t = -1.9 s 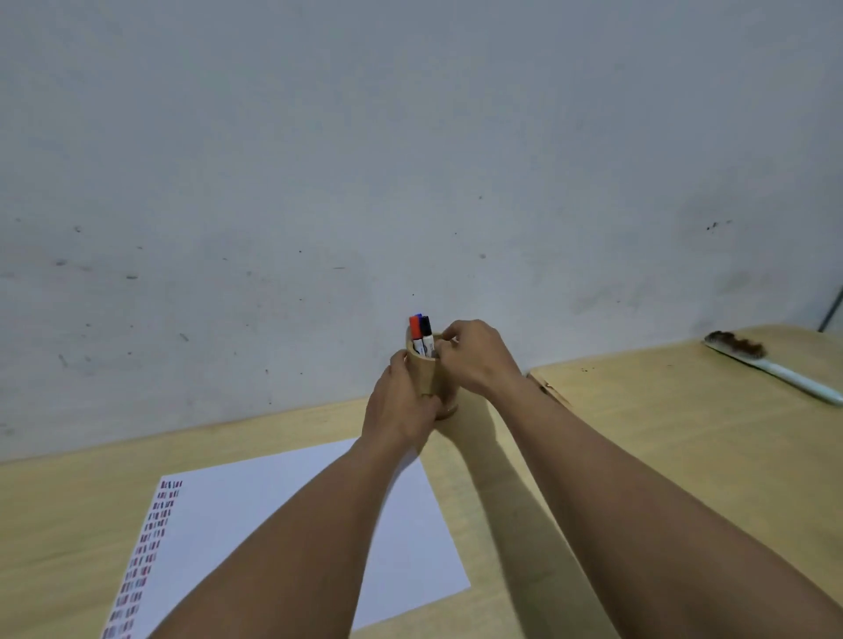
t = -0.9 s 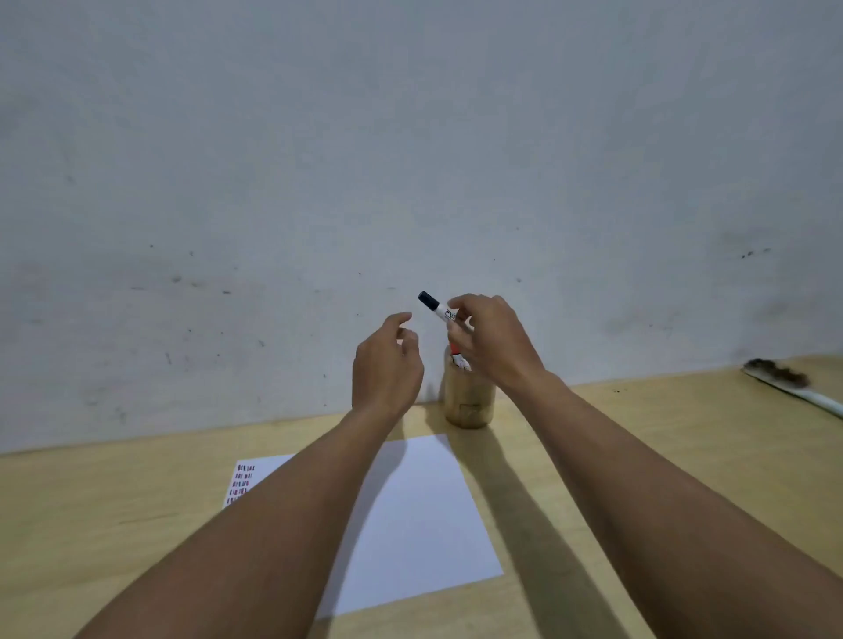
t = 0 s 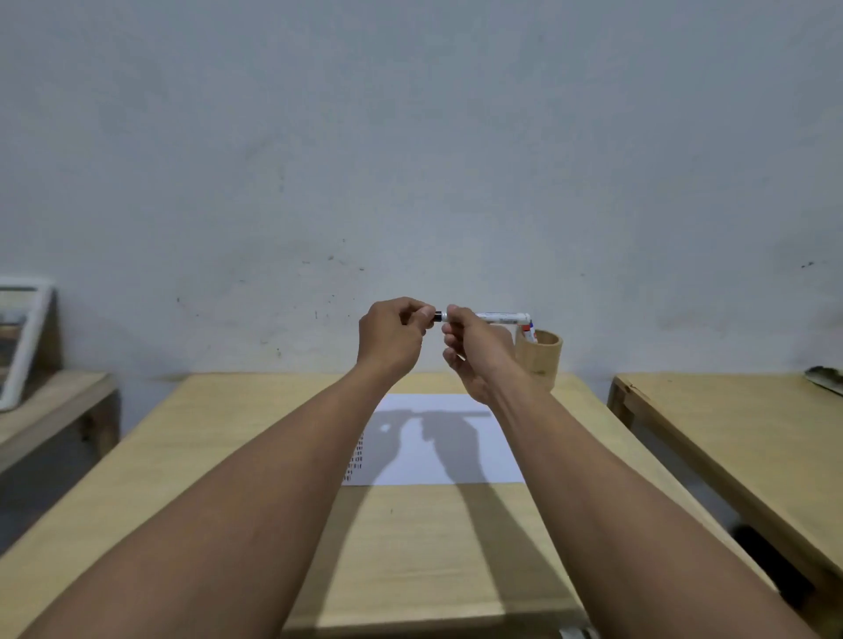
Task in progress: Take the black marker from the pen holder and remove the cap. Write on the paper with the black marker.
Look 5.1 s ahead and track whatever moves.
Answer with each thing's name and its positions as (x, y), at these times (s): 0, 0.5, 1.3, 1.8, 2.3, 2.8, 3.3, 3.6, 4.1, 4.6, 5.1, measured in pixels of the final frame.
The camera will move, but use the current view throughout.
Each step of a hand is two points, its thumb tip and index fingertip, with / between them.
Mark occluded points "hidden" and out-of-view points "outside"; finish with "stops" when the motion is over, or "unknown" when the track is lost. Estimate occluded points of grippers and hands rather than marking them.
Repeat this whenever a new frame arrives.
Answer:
black marker: (485, 318) (432, 343) (422, 371) (404, 409) (386, 426) (385, 428) (400, 419) (401, 420) (388, 429) (387, 430) (405, 406)
black marker cap: (436, 316) (383, 345) (352, 395) (334, 423) (333, 427) (333, 427) (333, 427) (333, 427) (333, 427) (333, 427) (329, 411)
left hand: (424, 308)/(435, 315) (375, 334)/(383, 350) (325, 412)/(330, 407) (333, 430)/(328, 412) (319, 453)/(317, 461) (321, 453)/(319, 443) (310, 430)/(312, 412) (339, 424)/(337, 401) (328, 436)/(318, 447) (330, 436)/(321, 441) (328, 416)/(338, 414)
right hand: (446, 314)/(444, 321) (399, 344)/(392, 349) (392, 385)/(391, 388) (370, 423)/(378, 428) (359, 453)/(364, 463) (359, 455)/(365, 463) (366, 440)/(377, 456) (364, 437)/(368, 448) (363, 449)/(371, 465) (361, 449)/(371, 465) (371, 414)/(372, 426)

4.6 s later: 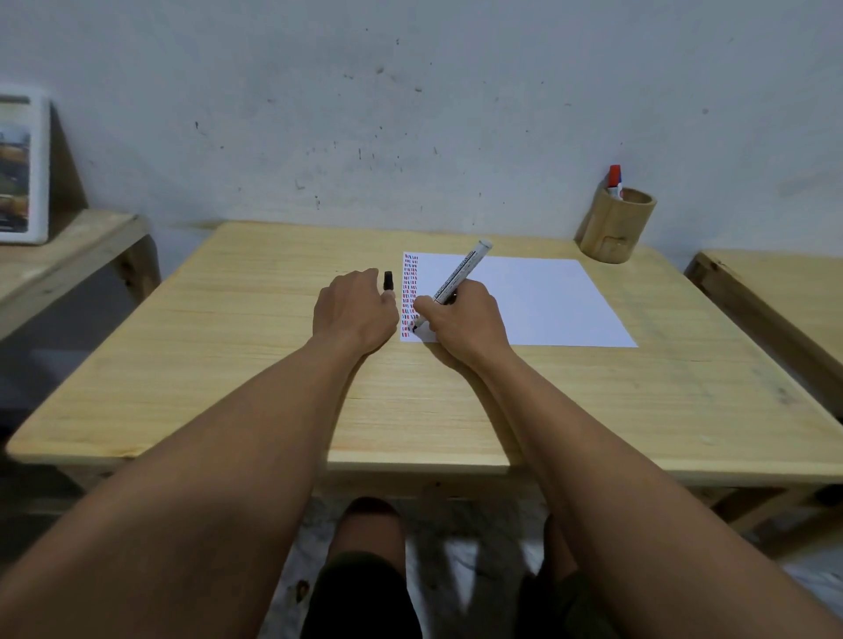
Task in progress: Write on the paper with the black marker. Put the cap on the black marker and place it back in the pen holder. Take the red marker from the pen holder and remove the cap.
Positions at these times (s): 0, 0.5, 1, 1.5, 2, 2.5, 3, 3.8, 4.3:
black marker: (453, 283) (478, 256) (550, 191) (601, 177) (618, 171) (689, 163) (663, 155) (631, 179) hidden
black marker cap: (387, 281) (385, 261) (467, 201) (534, 167) (607, 156) (728, 107) (690, 108) (634, 169) hidden
left hand: (386, 289)/(375, 294) (384, 267)/(394, 266) (461, 189)/(467, 192) (530, 158)/(540, 163) (606, 131)/(619, 149) (605, 191)/(589, 176) (631, 233)/(596, 205) (602, 240)/(606, 218) (594, 240)/(602, 217)
right hand: (423, 302)/(436, 319) (438, 263)/(439, 276) (513, 187)/(505, 196) (559, 163)/(554, 173) (631, 165)/(637, 163) (689, 144)/(678, 158) (665, 146)/(677, 136) (630, 182)/(639, 184) (624, 181)/(639, 186)

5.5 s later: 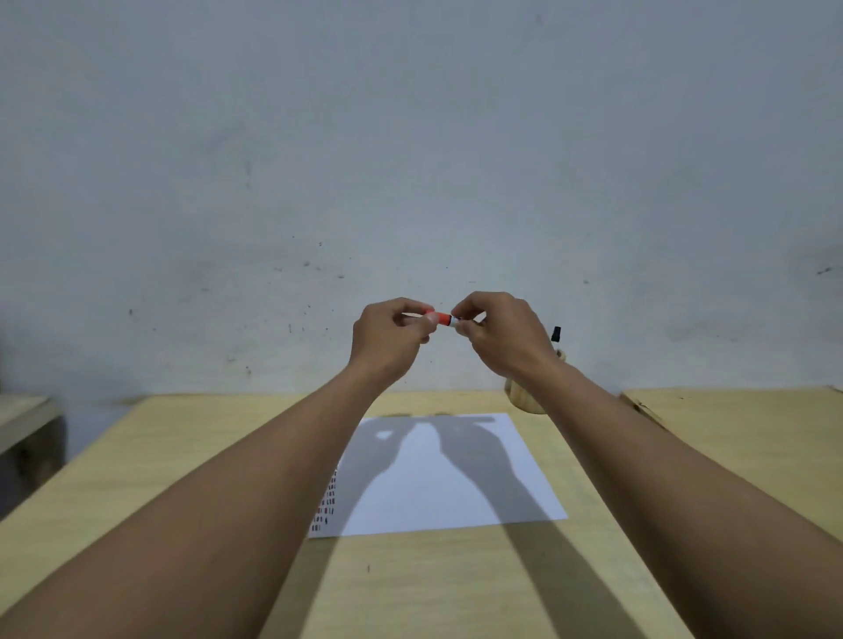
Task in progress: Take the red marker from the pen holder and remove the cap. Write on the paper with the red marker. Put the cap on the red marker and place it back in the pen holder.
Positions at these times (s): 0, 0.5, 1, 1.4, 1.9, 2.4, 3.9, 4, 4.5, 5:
red marker: (457, 321) (451, 327) (409, 360) (381, 420) (367, 467) (362, 472) (427, 393) (430, 387) (463, 373) (486, 388)
red marker cap: (443, 319) (397, 328) (314, 394) (302, 449) (301, 463) (301, 463) (345, 404) (358, 396) (399, 382) (434, 369)
left hand: (432, 314)/(434, 313) (380, 327)/(388, 329) (306, 381)/(314, 376) (294, 453)/(308, 436) (275, 489)/(277, 505) (280, 489)/(279, 500) (340, 392)/(344, 395) (351, 386)/(356, 387) (392, 367)/(394, 374) (423, 351)/(431, 356)
right hand: (458, 320)/(452, 317) (412, 324)/(403, 336) (373, 375)/(362, 381) (348, 438)/(346, 450) (342, 489)/(349, 511) (337, 492)/(347, 514) (401, 395)/(395, 403) (404, 386)/(396, 392) (428, 367)/(426, 375) (449, 369)/(449, 373)

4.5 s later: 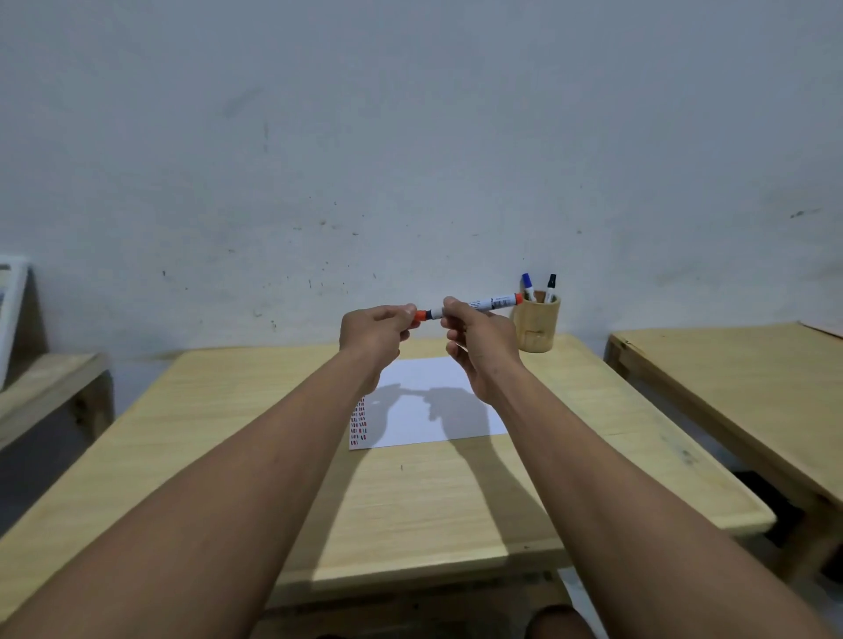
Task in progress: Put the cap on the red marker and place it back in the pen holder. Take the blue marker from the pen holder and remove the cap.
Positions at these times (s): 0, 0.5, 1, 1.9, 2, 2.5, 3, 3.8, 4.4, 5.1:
red marker: (474, 307) (494, 319) (509, 302) (538, 279) (532, 285) (527, 294) stops
red marker cap: (420, 316) (450, 305) (494, 286) (543, 253) (533, 263) (525, 280) stops
blue marker: (531, 294) (531, 294) (531, 294) (531, 294) (531, 294) (531, 294) (533, 286) (487, 269) (479, 292) (412, 362)
blue marker cap: (527, 281) (527, 281) (527, 281) (527, 281) (527, 281) (527, 281) (530, 272) (470, 267) (429, 293) (380, 347)
left hand: (413, 306)/(415, 311) (440, 290)/(446, 295) (487, 266)/(486, 263) (538, 324)/(520, 309) (532, 330)/(522, 312) (543, 326)/(525, 312) (539, 329)/(523, 312) (465, 259)/(470, 252) (423, 282)/(423, 296) (327, 392)/(339, 390)
right hand: (444, 303)/(442, 311) (462, 305)/(461, 310) (505, 309)/(498, 307) (533, 278)/(540, 277) (533, 288)/(536, 292) (539, 298)/(537, 298) (528, 288)/(538, 290) (494, 273)/(487, 272) (445, 284)/(438, 297) (383, 377)/(384, 383)

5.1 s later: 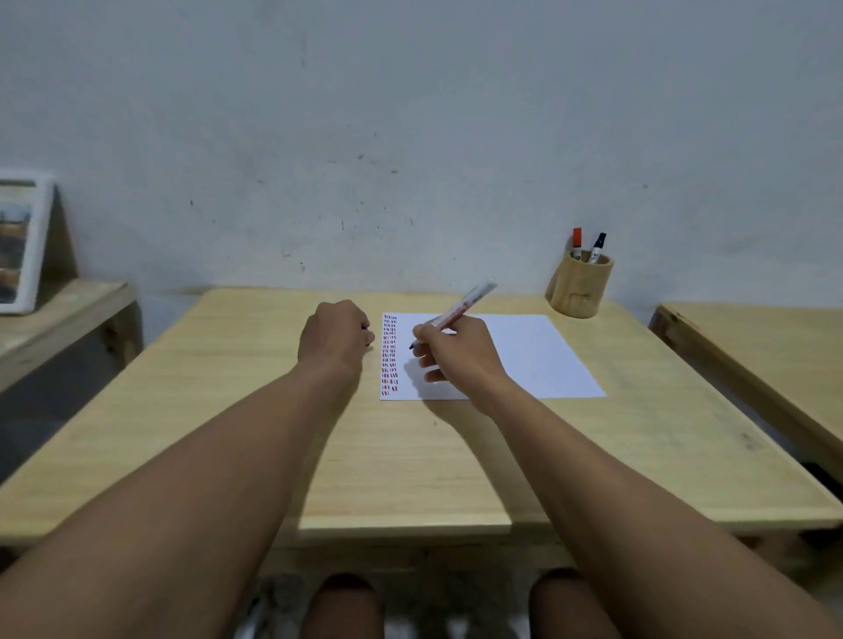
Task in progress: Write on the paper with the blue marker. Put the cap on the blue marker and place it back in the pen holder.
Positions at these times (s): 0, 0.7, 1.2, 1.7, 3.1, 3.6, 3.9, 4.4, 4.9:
blue marker: (454, 314) (433, 344) (431, 345) (452, 337) (555, 255) (550, 267) (567, 247) (630, 212) (607, 237)
blue marker cap: (418, 296) (369, 342) (369, 342) (369, 342) (483, 265) (505, 256) (535, 231) (624, 173) (609, 220)
left hand: (358, 339)/(371, 339) (360, 362)/(345, 358) (361, 365)/(342, 350) (363, 338)/(351, 317) (476, 252)/(480, 259) (503, 239)/(512, 244) (537, 208)/(545, 218) (566, 249)/(555, 240) (582, 276)/(566, 272)
right hand: (421, 328)/(420, 335) (408, 363)/(416, 373) (407, 367)/(415, 378) (414, 346)/(420, 356) (515, 255)/(506, 264) (528, 254)/(526, 271) (557, 263)/(546, 255) (617, 210)/(610, 220) (595, 243)/(596, 249)

